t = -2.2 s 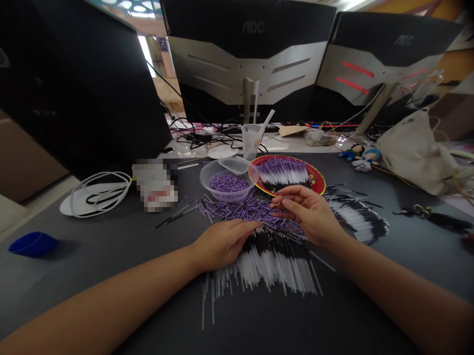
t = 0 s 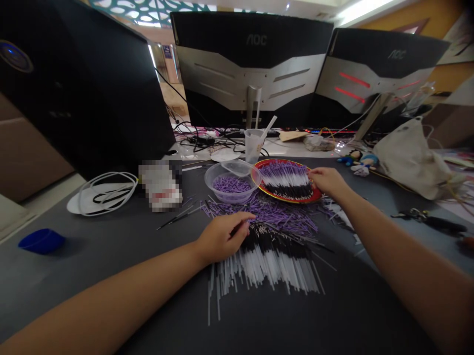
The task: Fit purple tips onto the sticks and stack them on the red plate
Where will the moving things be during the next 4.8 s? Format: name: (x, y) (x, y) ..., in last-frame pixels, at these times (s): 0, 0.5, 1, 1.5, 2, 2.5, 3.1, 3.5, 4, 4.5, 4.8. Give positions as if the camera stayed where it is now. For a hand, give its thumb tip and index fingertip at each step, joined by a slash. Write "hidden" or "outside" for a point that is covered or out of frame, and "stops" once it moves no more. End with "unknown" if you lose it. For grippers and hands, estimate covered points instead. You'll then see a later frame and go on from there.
clear stick with black end: hidden hidden hidden hidden (259, 236) (264, 221) (261, 221) (261, 221) (261, 224) (261, 232) (261, 233)
small purple tip: hidden hidden hidden hidden (284, 198) (274, 215) (271, 215) (270, 215) (267, 220) (263, 230) (262, 231)
left hand: (247, 227)/(254, 218) (242, 221)/(249, 218) (247, 249)/(262, 247) (248, 249)/(258, 249) (254, 243)/(262, 241) (250, 233)/(256, 228) (248, 231)/(254, 226) (248, 232)/(254, 227) (249, 235)/(255, 229) (255, 238)/(254, 237) (254, 239)/(252, 240)
right hand: (308, 174)/(306, 177) (305, 175)/(303, 177) (273, 213)/(269, 209) (273, 213)/(271, 213) (284, 203)/(279, 199) (274, 209)/(273, 210) (277, 211)/(275, 211) (277, 212)/(274, 212) (275, 218)/(272, 218) (268, 230)/(263, 230) (268, 231)/(262, 231)

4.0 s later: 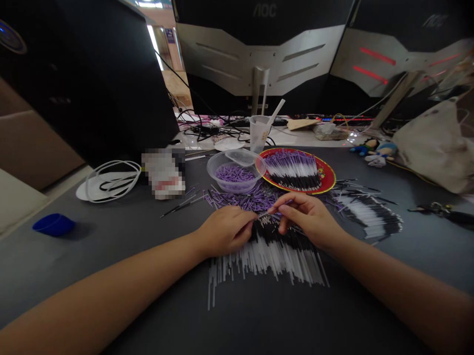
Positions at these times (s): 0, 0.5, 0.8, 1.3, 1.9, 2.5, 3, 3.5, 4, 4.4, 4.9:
clear stick with black end: (264, 214) (263, 222) (263, 223) (262, 226) (284, 195) (267, 189) (267, 193) (268, 193) (268, 190) (261, 199) (258, 215)
small purple tip: (270, 210) (265, 220) (265, 221) (261, 225) hidden hidden hidden hidden hidden hidden hidden
left hand: (252, 225)/(258, 219) (257, 227)/(256, 226) (256, 228)/(255, 230) (255, 232)/(254, 234) (247, 207)/(251, 203) (245, 205)/(250, 203) (249, 212)/(255, 208) (250, 217)/(256, 213) (247, 216)/(256, 208) (252, 217)/(253, 199) (252, 218)/(253, 210)
right hand: (279, 208)/(275, 208) (270, 220)/(265, 220) (271, 222)/(265, 221) (267, 225)/(262, 226) (284, 199)/(277, 194) (267, 193)/(263, 188) (268, 196)/(263, 194) (269, 197)/(264, 195) (266, 191)/(264, 191) (263, 196)/(262, 197) (255, 209)/(255, 206)

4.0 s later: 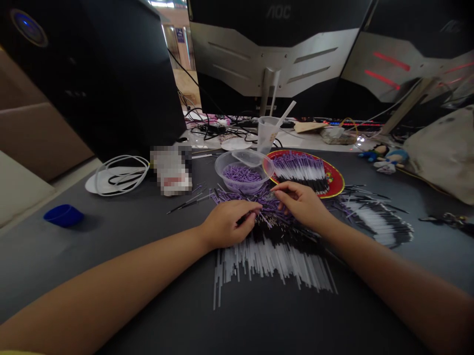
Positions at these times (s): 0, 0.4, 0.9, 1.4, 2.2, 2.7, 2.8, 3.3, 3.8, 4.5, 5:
clear stick with black end: (276, 191) (269, 200) (265, 217) (269, 199) (277, 197) (282, 188) stops
left hand: (255, 217)/(263, 209) (260, 218)/(260, 200) (259, 219)/(260, 210) (256, 212)/(259, 207) (260, 229)/(267, 221) (255, 226)/(265, 225) (254, 226)/(265, 225) (254, 227)/(265, 225) (254, 228)/(266, 225) (254, 209)/(257, 206) (253, 208)/(258, 205)
right hand: (274, 192)/(271, 192) (272, 197)/(270, 198) (263, 209)/(263, 207) (269, 204)/(266, 200) (274, 194)/(278, 194) (283, 185)/(286, 186) (286, 184)/(288, 184) (286, 184)/(289, 184) (283, 187)/(286, 186) (280, 191)/(280, 192) (279, 191)/(282, 187)

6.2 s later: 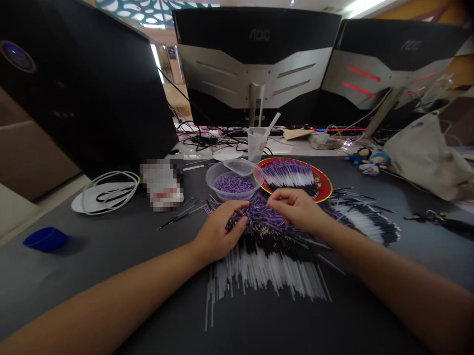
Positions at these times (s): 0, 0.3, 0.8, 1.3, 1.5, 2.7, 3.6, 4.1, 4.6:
clear stick with black end: (274, 200) (309, 177) (305, 178) hidden hidden hidden hidden hidden hidden
clear stick with black end: hidden hidden hidden hidden hidden (263, 242) (260, 211) stops
left hand: (245, 219)/(250, 206) (250, 230)/(253, 224) (250, 235)/(255, 228) (249, 233)/(254, 231) (251, 240)/(258, 233) (251, 236)/(259, 233) (245, 224)/(251, 220) (242, 219)/(248, 217) (242, 218)/(248, 217)
right hand: (267, 203)/(270, 207) (306, 170)/(306, 174) (304, 173)/(303, 175) (276, 197)/(275, 201) (271, 219)/(266, 216) (272, 213)/(269, 211) (273, 207)/(267, 205) (275, 198)/(271, 199) (276, 199)/(272, 199)

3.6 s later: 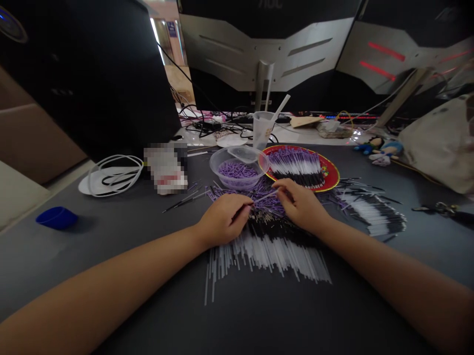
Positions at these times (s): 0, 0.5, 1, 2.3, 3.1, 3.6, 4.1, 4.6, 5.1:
clear stick with black end: (264, 197) (263, 195) (262, 195) (262, 212) hidden hidden hidden (258, 217) (268, 202)
small purple tip: (278, 188) (277, 188) (275, 187) (266, 211) hidden hidden hidden hidden (264, 201)
left hand: (249, 209)/(254, 206) (246, 204)/(252, 203) (246, 204)/(252, 203) (253, 218)/(252, 217) (244, 199)/(249, 197) (247, 201)/(250, 200) (250, 206)/(252, 204) (253, 212)/(256, 210) (254, 223)/(259, 222)
right hand: (277, 194)/(271, 191) (280, 184)/(276, 185) (282, 185)/(277, 185) (270, 214)/(267, 217) (266, 227)/(259, 219) (265, 231)/(262, 222) (267, 231)/(264, 226) (265, 229)/(262, 229) (266, 200)/(269, 200)

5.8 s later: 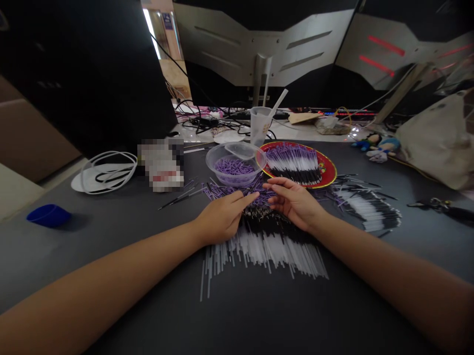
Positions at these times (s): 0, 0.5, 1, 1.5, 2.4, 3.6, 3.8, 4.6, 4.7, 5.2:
clear stick with black end: (273, 187) (275, 186) (275, 186) (276, 186) (262, 204) (315, 165) (317, 167) hidden hidden hidden
small purple tip: (265, 185) (268, 184) (268, 184) (270, 184) (257, 203) (314, 156) (316, 159) hidden hidden hidden
left hand: (242, 210)/(260, 193) (244, 210)/(258, 195) (245, 212)/(259, 199) (244, 212)/(259, 199) (248, 210)/(258, 199) (243, 203)/(250, 198) (245, 204)/(252, 200) (248, 232)/(261, 228) (248, 232)/(259, 229) (248, 230)/(256, 231)
right hand: (271, 186)/(270, 182) (274, 186)/(273, 180) (274, 186)/(273, 180) (275, 186)/(274, 180) (261, 206)/(261, 205) (315, 164)/(310, 157) (317, 164)/(313, 159) (283, 195)/(276, 193) (279, 203)/(272, 202) (284, 204)/(281, 207)

